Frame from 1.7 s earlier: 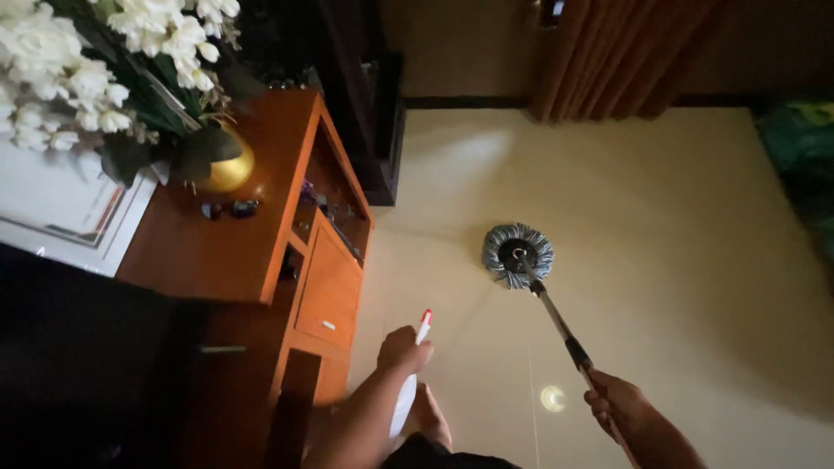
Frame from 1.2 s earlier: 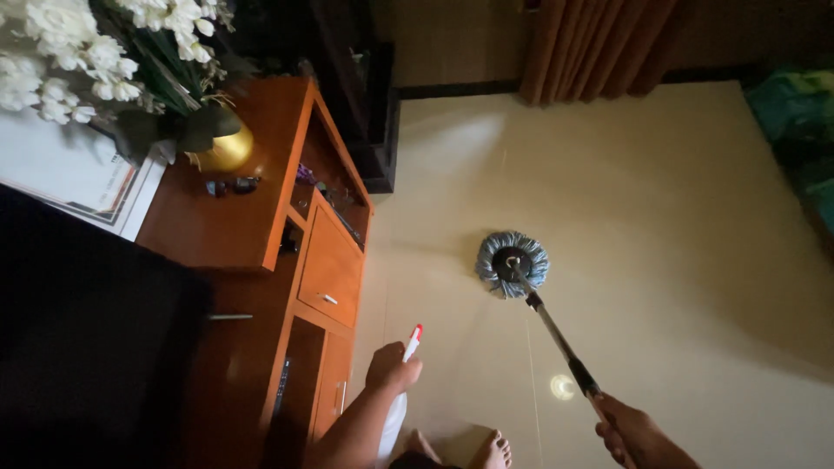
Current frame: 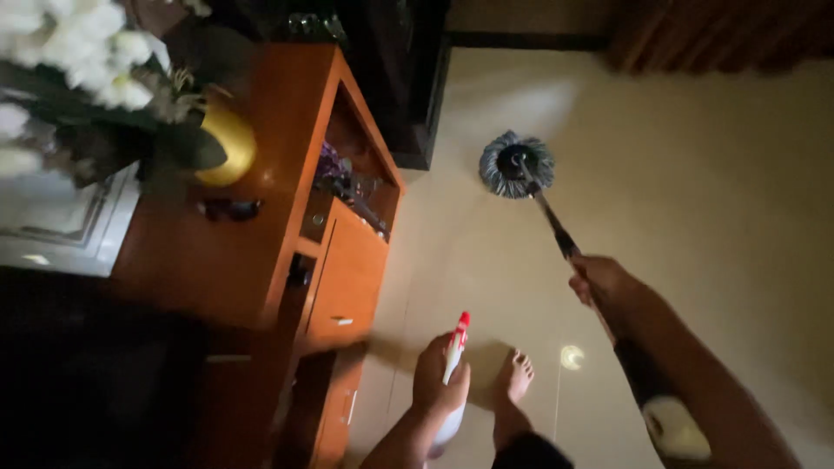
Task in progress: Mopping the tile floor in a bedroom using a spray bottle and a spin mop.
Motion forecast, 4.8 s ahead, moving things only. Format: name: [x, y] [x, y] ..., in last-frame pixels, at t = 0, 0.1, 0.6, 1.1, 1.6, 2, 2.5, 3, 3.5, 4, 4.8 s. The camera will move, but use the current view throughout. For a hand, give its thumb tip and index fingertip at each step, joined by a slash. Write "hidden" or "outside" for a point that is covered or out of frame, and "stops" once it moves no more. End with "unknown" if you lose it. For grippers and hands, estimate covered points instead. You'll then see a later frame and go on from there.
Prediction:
white spray bottle with red nozzle: [452, 380] [450, 375] [435, 387] [449, 395] [448, 392] [429, 387] [420, 426] [417, 409] [413, 412] [412, 435] [407, 456]
spin mop with blue-and-white head: [534, 190] [530, 164] [519, 198] [514, 291] [507, 318] [468, 227] [471, 245] [465, 345] [456, 291] [468, 253] hidden
left hand: [459, 358]/[459, 334] [456, 361]/[458, 337] [442, 364]/[444, 342] [461, 358]/[454, 338] [451, 362]/[451, 341] [433, 368]/[430, 346] [418, 391]/[414, 365] [425, 390]/[422, 364] [417, 390]/[416, 362] [419, 404]/[418, 395] [425, 415]/[422, 412]
right hand: [575, 256]/[579, 270] [567, 224]/[572, 237] [558, 265]/[560, 278] [587, 410]/[579, 420] [599, 440]/[594, 442] [513, 299]/[517, 312] [520, 313]/[522, 325] [565, 441]/[556, 446] [528, 368]/[530, 382] [516, 322]/[524, 338] unknown

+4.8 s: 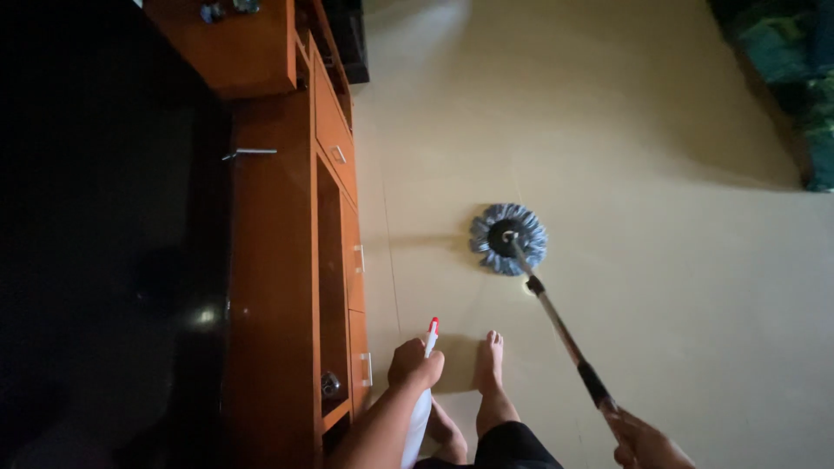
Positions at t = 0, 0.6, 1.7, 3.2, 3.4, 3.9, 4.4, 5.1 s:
white spray bottle with red nozzle: [422, 393] [429, 378] [431, 348] [408, 357] [402, 330] [393, 332] [400, 332] [435, 357]
spin mop with blue-and-white head: hidden hidden [475, 234] [434, 209] [437, 243] [442, 270] [421, 205] [503, 302]
left hand: [433, 351]/[428, 350] [437, 353]/[432, 337] [428, 321]/[423, 305] [411, 342]/[402, 319] [405, 317]/[396, 296] [397, 314]/[392, 295] [399, 316]/[395, 294] [440, 334]/[438, 318]

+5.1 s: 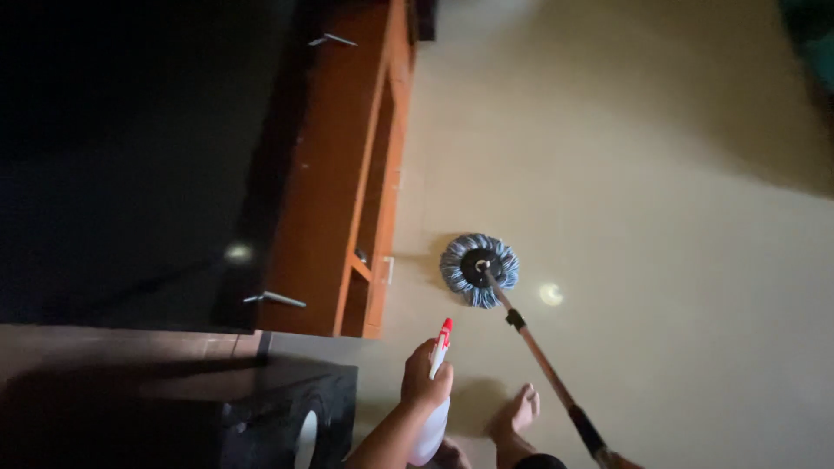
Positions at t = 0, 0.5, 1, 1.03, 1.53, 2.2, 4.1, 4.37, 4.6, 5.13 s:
white spray bottle with red nozzle: [434, 392] [456, 402] [452, 392] [454, 391] [478, 383] [430, 400] outside outside outside [409, 458]
spin mop with blue-and-white head: [515, 318] [584, 295] [560, 296] [555, 299] [540, 277] [514, 197] hidden hidden [555, 381] [534, 278]
left hand: [441, 366]/[441, 346] [465, 353]/[460, 357] [464, 354]/[465, 342] [463, 354]/[465, 341] [485, 354]/[484, 330] [437, 378]/[439, 353] [468, 429]/[463, 421] [457, 441]/[460, 420] [441, 437]/[443, 415] [417, 425]/[418, 401]
right hand: [595, 444]/[591, 428] [644, 408]/[647, 422] [610, 408]/[608, 416] [608, 409]/[606, 417] [605, 377]/[606, 398] [551, 262]/[559, 278] unknown

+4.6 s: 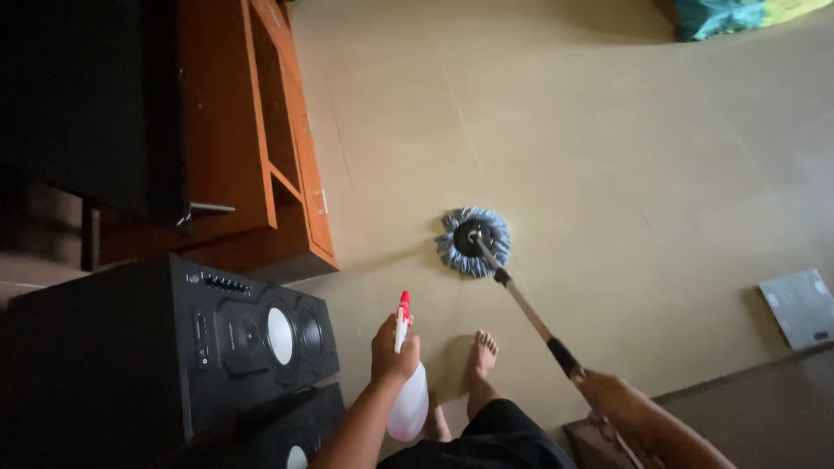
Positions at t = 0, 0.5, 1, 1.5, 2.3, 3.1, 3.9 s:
white spray bottle with red nozzle: [405, 369] [382, 354] [377, 339] [360, 398] [365, 428] [344, 457] outside
spin mop with blue-and-white head: [502, 276] [468, 192] [441, 232] [429, 288] [372, 224] [381, 341] [435, 346]
left hand: [409, 337]/[408, 320] [384, 326]/[381, 308] [375, 312]/[375, 292] [358, 361]/[361, 342] [350, 377]/[349, 389] [345, 422]/[347, 400] [397, 432]/[399, 414]
right hand: [578, 380]/[577, 392] [504, 239]/[510, 252] [511, 310]/[522, 326] [493, 373]/[501, 380] [443, 286]/[445, 287] [488, 446]/[489, 455] [524, 457]/[515, 457]

